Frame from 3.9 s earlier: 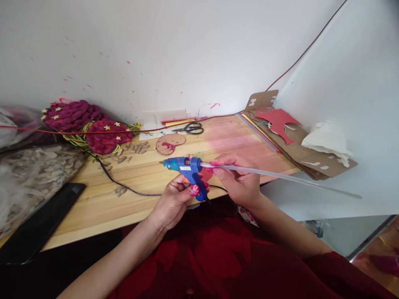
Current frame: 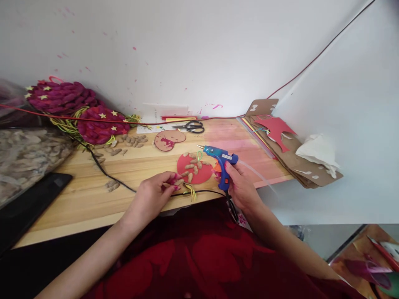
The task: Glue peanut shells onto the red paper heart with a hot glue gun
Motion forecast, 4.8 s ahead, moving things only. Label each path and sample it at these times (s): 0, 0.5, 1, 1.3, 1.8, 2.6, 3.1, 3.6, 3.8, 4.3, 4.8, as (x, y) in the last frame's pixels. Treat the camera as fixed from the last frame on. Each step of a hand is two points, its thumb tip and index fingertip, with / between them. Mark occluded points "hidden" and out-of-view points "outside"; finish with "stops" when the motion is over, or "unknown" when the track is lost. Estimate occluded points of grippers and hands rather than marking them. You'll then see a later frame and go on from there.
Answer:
blue hot glue gun: (223, 158) (209, 162) (201, 167) (199, 169) (204, 166) (217, 157) (207, 160) (203, 156) (204, 151) (203, 147) (203, 147)
long translucent glue stick: (258, 174) (245, 176) (240, 179) (238, 177) (242, 182) (254, 174) (249, 170) (249, 166) (244, 164) (242, 160) (254, 164)
black power cord: (120, 183) (120, 183) (120, 183) (122, 187) (111, 187) (53, 208) (62, 219) stops
red paper heart with tassel: (195, 169) (195, 169) (195, 169) (195, 169) (195, 169) (195, 169) (195, 169) (176, 168) (176, 167) (173, 168) (173, 168)
left hand: (180, 185)/(180, 180) (152, 191)/(156, 184) (105, 185)/(113, 179) (116, 180)/(125, 175) (124, 172)/(133, 168) (112, 199)/(117, 193) (154, 170)/(156, 169) (162, 167)/(165, 166) (160, 158)/(161, 158) (160, 148)/(160, 148) (155, 146)/(154, 147)
right hand: (225, 162)/(221, 162) (210, 167)/(208, 167) (203, 175)/(202, 171) (201, 177)/(200, 174) (206, 173)/(204, 172) (218, 163)/(216, 160) (207, 166)/(206, 163) (204, 160)/(203, 158) (205, 157)/(204, 155) (202, 150)/(203, 150) (195, 152)/(197, 157)

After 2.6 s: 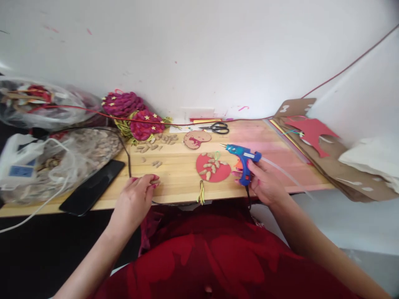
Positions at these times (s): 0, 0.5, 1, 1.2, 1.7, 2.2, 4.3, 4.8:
blue hot glue gun: (246, 156) (235, 158) (231, 154) (232, 150) (231, 146) (232, 145) (242, 153) (241, 152)
long translucent glue stick: (287, 174) (281, 170) (281, 166) (276, 164) (273, 160) (288, 163) (281, 172) (278, 168)
black power cord: (132, 179) (140, 189) stops
red paper heart with tassel: (213, 168) (213, 168) (206, 166) (204, 165) (200, 165) stops
left hand: (154, 184)/(157, 180) (186, 164)/(187, 163) (192, 162)/(194, 162) (190, 155)/(191, 155) (191, 146)/(190, 146) (187, 144)/(185, 145) unknown
right hand: (246, 161)/(244, 159) (236, 163)/(233, 162) (233, 158)/(230, 157) (234, 155)/(231, 154) (230, 148)/(230, 149) (224, 150)/(225, 155) (232, 159)/(233, 160) (232, 159)/(233, 160)

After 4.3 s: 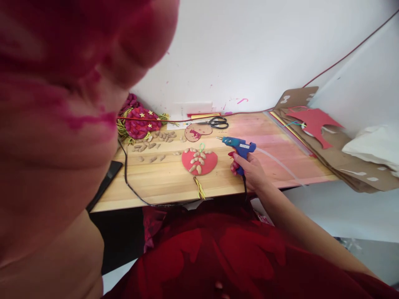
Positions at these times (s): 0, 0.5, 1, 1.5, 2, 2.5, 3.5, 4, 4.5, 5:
blue hot glue gun: (242, 147) (240, 146) (240, 146) (241, 147) (237, 148) (232, 146) (231, 149) (220, 146) (215, 142) (216, 141)
long translucent glue stick: (282, 165) (279, 161) (280, 161) (280, 161) (276, 157) (278, 145) (282, 158) (278, 147) (274, 138) (267, 143)
red paper heart with tassel: (199, 162) (199, 162) (199, 162) (199, 162) (199, 162) (199, 162) (196, 159) (194, 155) stops
right hand: (232, 154)/(233, 155) (231, 154)/(232, 155) (231, 154)/(232, 156) (231, 153)/(231, 157) (229, 154)/(229, 158) (222, 152)/(227, 164) (220, 152)/(223, 165) (210, 153)/(218, 164) (207, 148)/(216, 160) (205, 146)/(210, 159)

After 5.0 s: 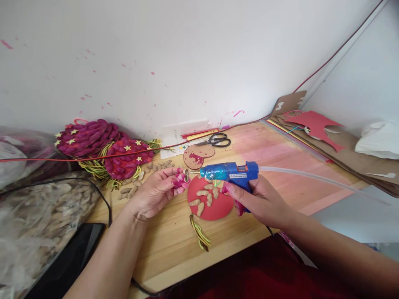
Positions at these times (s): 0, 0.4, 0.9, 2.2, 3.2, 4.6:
blue hot glue gun: (236, 174) (234, 177) (235, 177) (235, 176) (235, 175) (231, 165)
long translucent glue stick: (324, 179) (331, 185) (330, 186) (331, 187) (327, 185) (291, 174)
right hand: (224, 186)/(233, 200) (223, 188)/(229, 199) (222, 188)/(231, 201) (223, 187)/(233, 201) (223, 186)/(233, 202) (243, 197)/(236, 188)

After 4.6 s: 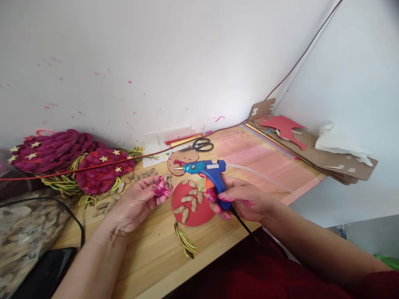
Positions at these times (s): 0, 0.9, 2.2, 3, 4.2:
blue hot glue gun: (210, 169) (214, 176) (212, 177) (211, 179) (216, 178)
long translucent glue stick: (260, 174) (291, 173) (286, 177) (286, 180) (292, 185)
right hand: (221, 199)/(215, 191) (212, 190)/(218, 202) (209, 193)/(219, 208) (209, 193)/(216, 207) (211, 193)/(219, 205)

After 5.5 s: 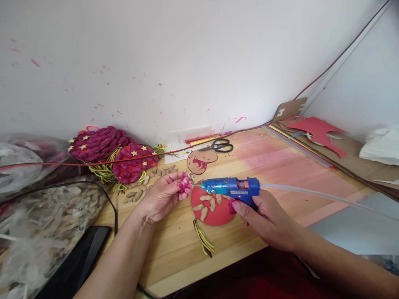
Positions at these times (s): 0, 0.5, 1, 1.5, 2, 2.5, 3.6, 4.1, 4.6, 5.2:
blue hot glue gun: (236, 189) (236, 188) (237, 187) (236, 186) (246, 178) (245, 182) stops
long translucent glue stick: (332, 197) (331, 197) (333, 197) (336, 206) (312, 193) (310, 190) (309, 191) (305, 188) stops
peanut shell: (191, 179) (192, 179) (192, 179) (193, 180) (193, 183) (200, 183) stops
left hand: (190, 180)/(189, 178) (190, 180)/(189, 178) (191, 181)/(189, 179) (192, 181)/(191, 178) (195, 186)/(191, 184) (195, 186)/(196, 188) (194, 184)/(192, 184) (194, 184)/(194, 186) stops
right hand: (233, 200)/(249, 216) (233, 199)/(246, 213) (234, 199)/(244, 213) (234, 196)/(240, 210) (244, 184)/(240, 198) (243, 188)/(239, 201) (240, 190)/(236, 201) (240, 190)/(236, 203) stops

